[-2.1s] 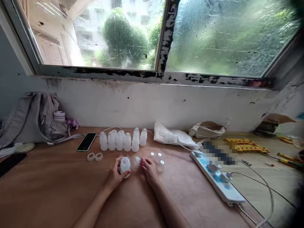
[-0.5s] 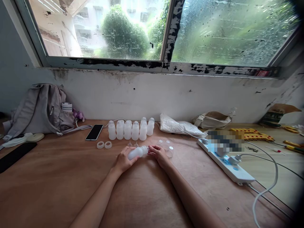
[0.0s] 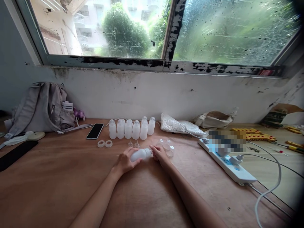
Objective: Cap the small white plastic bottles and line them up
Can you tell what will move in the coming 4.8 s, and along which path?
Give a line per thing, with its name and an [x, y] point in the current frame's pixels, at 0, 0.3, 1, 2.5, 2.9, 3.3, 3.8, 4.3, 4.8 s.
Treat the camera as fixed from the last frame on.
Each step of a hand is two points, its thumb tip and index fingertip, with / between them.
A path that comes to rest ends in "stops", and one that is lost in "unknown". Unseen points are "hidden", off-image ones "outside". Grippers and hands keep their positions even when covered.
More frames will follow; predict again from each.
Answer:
white plastic bottle: [138, 156] [137, 153] [148, 166] [131, 149] [134, 154] [134, 155] [136, 159] stops
white screw ring with teat: [148, 153] [146, 150] [153, 154] [142, 146] [146, 153] [146, 154] [145, 159] stops
clear dome cap: [170, 151] [170, 151] [170, 151] [155, 148] [151, 153] [151, 154] [149, 159] stops
left hand: [140, 160]/[140, 150] [139, 153]/[138, 150] [151, 170]/[154, 165] [134, 152]/[131, 146] [137, 158]/[134, 150] [137, 160]/[134, 151] [132, 150]/[132, 153] [131, 151]/[131, 156] [130, 151]/[131, 155]
right hand: [150, 145]/[154, 153] [153, 144]/[149, 144] [149, 148]/[148, 149] [157, 142]/[157, 144] [153, 144]/[155, 151] [152, 146]/[155, 153] [151, 149]/[148, 158] [151, 154]/[149, 161] [150, 153]/[148, 159]

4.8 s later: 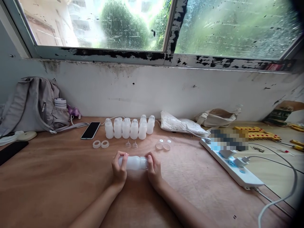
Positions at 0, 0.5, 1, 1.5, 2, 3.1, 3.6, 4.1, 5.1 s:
white plastic bottle: [132, 163] [134, 165] [135, 163] [141, 158] [133, 151] [135, 122] [135, 121] [135, 118] [135, 118]
white screw ring with teat: [143, 163] [146, 164] [147, 163] [151, 155] [145, 148] [135, 116] stops
clear dome cap: [147, 163] [150, 164] [151, 163] [155, 155] [149, 146] [135, 114] stops
white screw ring: [105, 144] [105, 144] [105, 144] [105, 144] [105, 144] [105, 144] [105, 144] [106, 144] [126, 154]
clear silicone teat: [135, 145] [135, 145] [135, 145] [135, 145] [135, 145] [135, 145] [135, 145] [136, 146] [129, 153]
left hand: [126, 154]/[128, 158] [128, 159]/[129, 160] [129, 157]/[131, 159] [138, 154]/[135, 147] [133, 153]/[131, 147] [113, 145]/[117, 142] [113, 146]/[117, 142] [115, 148]/[117, 142] [127, 156]/[129, 150]
right hand: [149, 156]/[146, 162] [154, 157]/[148, 160] [155, 157]/[150, 160] [155, 147]/[153, 151] [151, 144]/[149, 144] [134, 115]/[135, 113] [134, 114]/[136, 114] [133, 149]/[136, 141] [132, 153]/[129, 149]

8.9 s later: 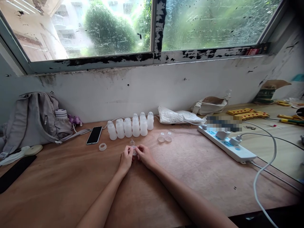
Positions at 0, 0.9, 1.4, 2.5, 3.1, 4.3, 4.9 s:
left hand: [133, 148]/[134, 151] [134, 149]/[134, 147] [134, 149]/[135, 149] [134, 148]/[136, 146] [134, 148]/[135, 149] [130, 146]/[133, 144] [132, 145]/[134, 145]

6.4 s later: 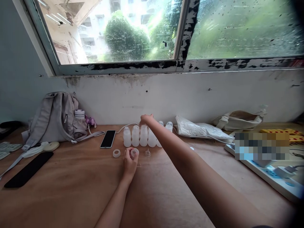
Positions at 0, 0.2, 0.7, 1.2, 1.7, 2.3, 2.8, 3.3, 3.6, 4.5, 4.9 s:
white screw ring: [134, 153] [134, 153] [135, 152] [135, 153] [141, 155] [147, 157] [145, 158] [148, 155] [144, 158] [142, 165] [143, 167]
clear silicone teat: [134, 153] [134, 153] [135, 152] [134, 153] [137, 155] [143, 156] [142, 155] [145, 152] [139, 154] [136, 158] [137, 159]
white plastic bottle: [143, 127] [144, 127] [144, 115] [152, 156] [151, 162] [156, 162] [154, 168] [155, 163] [152, 165] [150, 178] [152, 182]
left hand: [136, 153]/[134, 150] [136, 152]/[133, 149] [137, 151]/[134, 149] [136, 152]/[135, 149] [140, 154]/[139, 152] [144, 155]/[143, 153] [141, 153]/[144, 147] [146, 156]/[145, 150] [146, 155]/[146, 151] [148, 164]/[146, 159] [148, 165]/[148, 164]
right hand: [140, 127]/[142, 122] [143, 128]/[142, 123] [144, 111]/[145, 108] [155, 147]/[153, 140] [152, 170]/[152, 159] [156, 168]/[157, 157] [154, 168]/[155, 167] [155, 166]/[156, 164] [152, 171]/[154, 162] [150, 187]/[146, 177] [155, 187]/[149, 187]

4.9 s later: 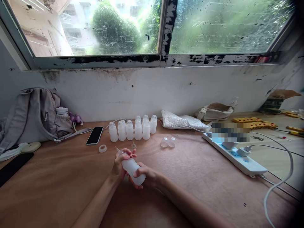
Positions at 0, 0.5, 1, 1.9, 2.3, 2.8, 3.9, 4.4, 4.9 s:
white screw ring: [124, 158] [133, 143] [134, 144] [145, 147] [145, 150] [146, 158] [140, 153] [140, 106] [132, 117]
clear silicone teat: [119, 151] [131, 139] [135, 139] [148, 146] [149, 149] [150, 157] [144, 152] hidden hidden
white plastic bottle: [134, 171] [137, 155] [134, 158] [135, 155] [134, 157] [135, 162] [130, 155] [133, 110] [130, 123]
clear dome cap: [164, 142] [164, 142] [165, 142] [150, 146] [150, 149] [151, 157] [145, 152] [143, 104] [131, 114]
left hand: [129, 156]/[129, 155] [136, 152]/[140, 151] [136, 154]/[133, 147] [139, 157]/[135, 150] [139, 158]/[136, 150] [130, 154]/[134, 157] [125, 148]/[125, 147] [121, 146]/[121, 144] [123, 149]/[123, 145]
right hand: [134, 175]/[129, 175] [141, 150]/[136, 151] [165, 141]/[166, 137] [150, 143]/[149, 144] [149, 144]/[151, 148] [149, 149]/[150, 156] [145, 149]/[143, 152] [139, 105]/[141, 100] [129, 119]/[130, 116]

